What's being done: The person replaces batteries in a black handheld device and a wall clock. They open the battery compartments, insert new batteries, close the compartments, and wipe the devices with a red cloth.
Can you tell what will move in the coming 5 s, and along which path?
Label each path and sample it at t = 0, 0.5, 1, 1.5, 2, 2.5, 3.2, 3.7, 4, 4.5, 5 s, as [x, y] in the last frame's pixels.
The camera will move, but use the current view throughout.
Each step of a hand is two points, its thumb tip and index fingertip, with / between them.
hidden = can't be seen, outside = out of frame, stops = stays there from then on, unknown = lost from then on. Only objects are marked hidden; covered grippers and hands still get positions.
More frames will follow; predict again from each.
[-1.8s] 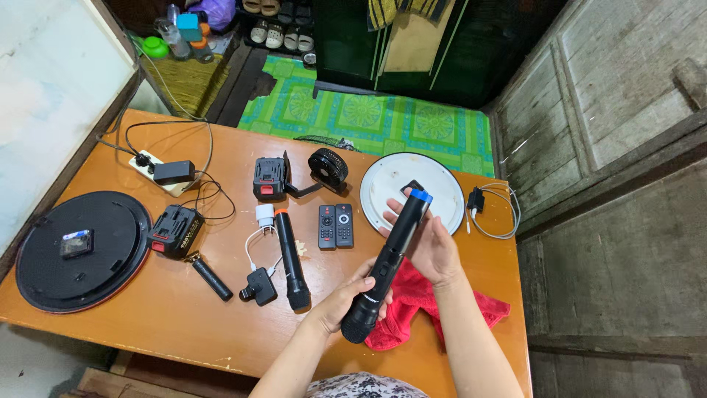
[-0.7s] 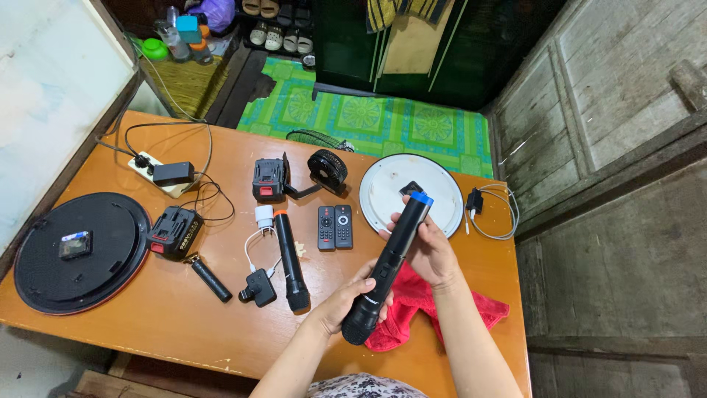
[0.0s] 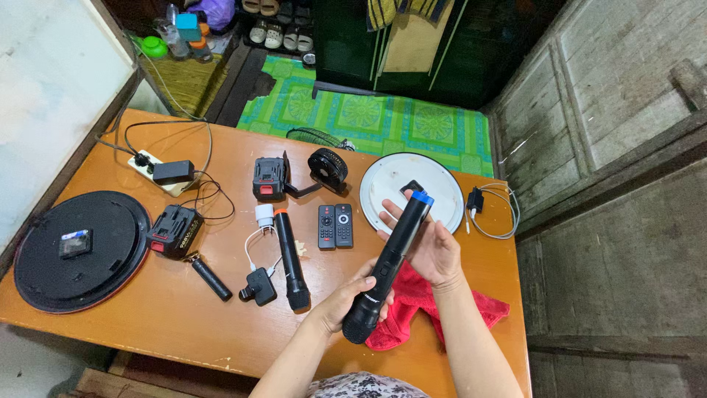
left hand: [374, 277]/[391, 260] [374, 277]/[392, 260] [374, 275]/[390, 257] [372, 269]/[392, 257] [409, 292]/[407, 278] [403, 299]/[402, 290] [406, 287]/[399, 271] [405, 297]/[403, 290] [407, 297]/[403, 289] [400, 292]/[398, 275] [402, 291]/[397, 278]
right hand: [441, 231]/[411, 201] [430, 225]/[411, 197] [410, 221]/[409, 199] [410, 217]/[401, 199] [401, 221]/[402, 214] [407, 213]/[400, 209] [396, 215]/[401, 221] [411, 211]/[408, 209] [410, 212]/[412, 217] [421, 213]/[401, 197] [417, 208]/[409, 189]

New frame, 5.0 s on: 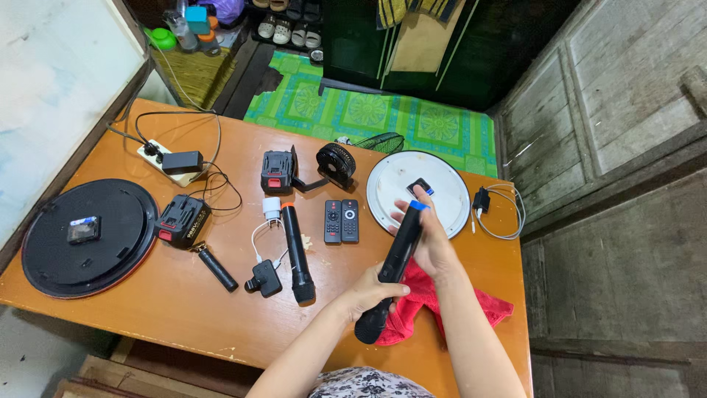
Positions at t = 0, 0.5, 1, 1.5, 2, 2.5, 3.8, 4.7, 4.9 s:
black microphone with blue end: [392, 270] [396, 275] [397, 278] [401, 277] [402, 277] [402, 275] [361, 246] [359, 255] [360, 252]
left hand: [408, 290]/[403, 278] [410, 296]/[407, 285] [410, 298]/[410, 289] [413, 299]/[412, 290] [412, 301]/[413, 292] [415, 298]/[413, 287] [353, 203]/[352, 210] [355, 216]/[350, 221] [353, 211]/[342, 209]
right hand: [426, 208]/[418, 189] [428, 217]/[419, 190] [421, 216]/[407, 211] [423, 219]/[416, 217] [427, 223]/[415, 221] [419, 219]/[413, 217] [362, 274]/[375, 259] [359, 288]/[368, 268] [358, 281]/[367, 260]

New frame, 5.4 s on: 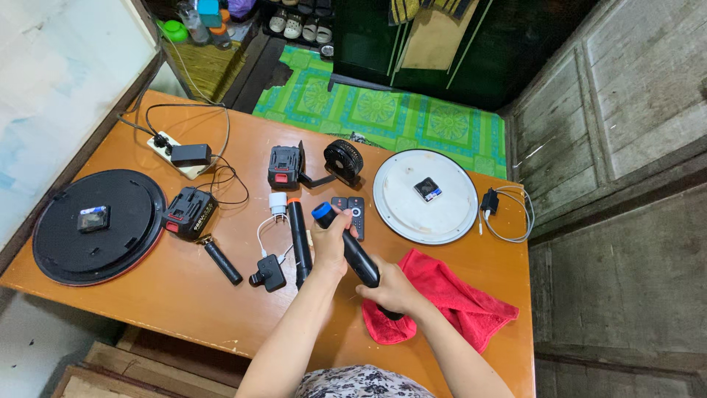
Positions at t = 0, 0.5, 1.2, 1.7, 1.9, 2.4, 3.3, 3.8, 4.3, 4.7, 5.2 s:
black microphone with blue end: [358, 259] [357, 258] [357, 254] [357, 261] [355, 267] [361, 273] [391, 276] [384, 277] [351, 244] [333, 222] [329, 223]
left hand: [350, 211]/[341, 216] [349, 208]/[339, 211] [359, 218]/[349, 221] [347, 206]/[336, 210] [343, 213]/[334, 217] [352, 219]/[338, 213] [365, 211]/[369, 220] [362, 215]/[364, 219] [308, 256]/[304, 242] stops
right hand: [357, 291]/[363, 266] [356, 289]/[358, 260] [356, 284]/[363, 266] [356, 285]/[366, 263] [355, 293]/[364, 270] [354, 297]/[369, 280] [387, 305]/[400, 289] [378, 306]/[385, 287] [343, 252]/[351, 259] [326, 236]/[343, 227] [321, 236]/[341, 223]

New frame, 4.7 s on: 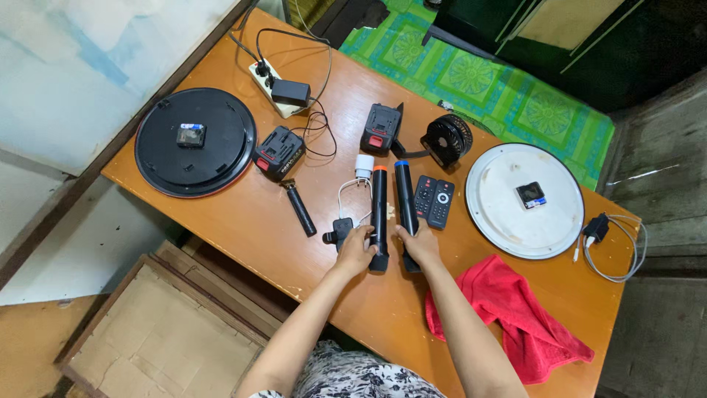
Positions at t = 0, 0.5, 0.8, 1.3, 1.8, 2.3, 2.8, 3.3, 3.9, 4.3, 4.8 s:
red-rimmed wall clock with black back: [196, 143] [196, 143] [196, 143] [196, 143] [196, 143] [197, 149] [201, 153] [213, 166] [281, 162] [430, 219] [510, 271]
left hand: [376, 247]/[372, 227] [372, 243]/[371, 229] [356, 230]/[356, 220] [237, 197]/[236, 183] [237, 190]/[238, 188] [232, 185]/[234, 183] [240, 201]/[226, 170] [215, 188]/[220, 162] [223, 186]/[212, 166] [365, 228]/[365, 210] [455, 229]/[451, 214]
right hand: [396, 227]/[414, 221] [390, 225]/[412, 216] [391, 228]/[413, 212] [356, 211]/[356, 201] [316, 209]/[311, 205] [263, 174]/[259, 185] [254, 165]/[253, 160] [251, 169]/[256, 164] [406, 174]/[410, 160] [537, 245]/[492, 229] [594, 302]/[562, 281]

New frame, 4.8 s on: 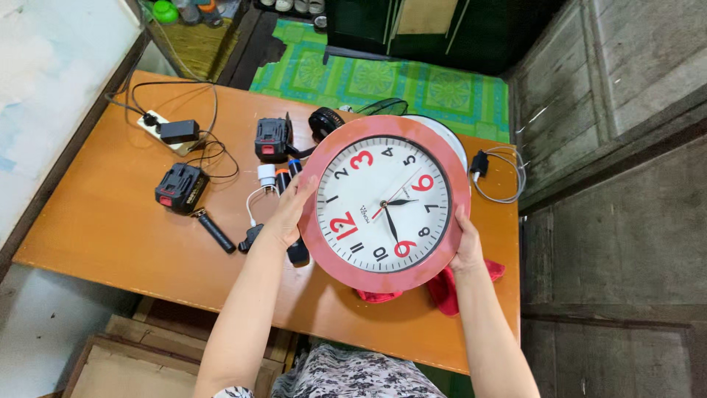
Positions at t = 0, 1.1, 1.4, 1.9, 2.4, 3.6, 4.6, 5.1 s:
red-rimmed wall clock with black back: [383, 203] [405, 219] [405, 214] [422, 201] [416, 200] [392, 227] [365, 233] [410, 235]
left hand: [314, 180]/[319, 172] [336, 176]/[350, 187] [337, 157]/[345, 162] [338, 185]/[334, 177] [330, 180]/[344, 178] [355, 207]/[358, 192] [353, 199]/[343, 181] [455, 247]/[449, 207]
right hand: [461, 206]/[439, 199] [480, 208]/[466, 199] [482, 217]/[466, 211] [489, 233]/[474, 218] [474, 246]/[470, 230] [412, 267]/[425, 252] [387, 244]/[386, 238] [438, 244]/[432, 236]

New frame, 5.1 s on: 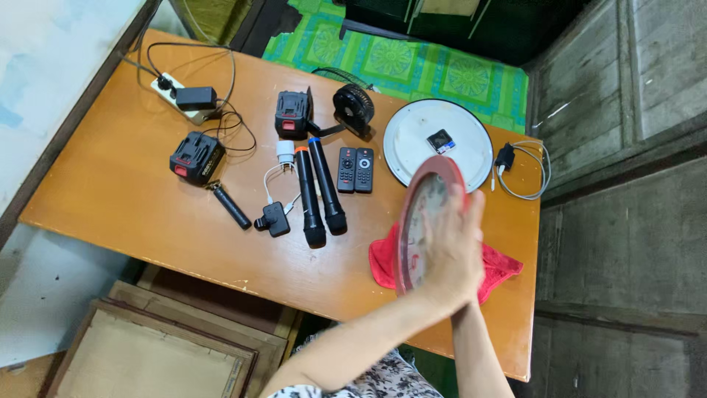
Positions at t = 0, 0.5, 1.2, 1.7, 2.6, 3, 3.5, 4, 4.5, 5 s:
red-rimmed wall clock with black back: [429, 224] [433, 229] [425, 217] [419, 213] [410, 209] [384, 204] [358, 198] [360, 215] [393, 235] [400, 241]
left hand: [476, 237]/[473, 197] [497, 251]/[505, 208] [479, 216]/[482, 177] [468, 210]/[472, 172] [440, 189]/[448, 162] [390, 163]/[393, 138] [339, 159]/[340, 130] [300, 189]/[298, 169] [339, 213]/[336, 196] [343, 230]/[338, 212]
right hand: [450, 231]/[443, 222] [469, 235]/[454, 218] [470, 237]/[455, 217] [460, 230]/[447, 212] [440, 232]/[430, 222] [407, 226]/[401, 215] [384, 219]/[386, 204] [427, 232]/[429, 215] [458, 235]/[456, 226] [428, 244]/[426, 234]

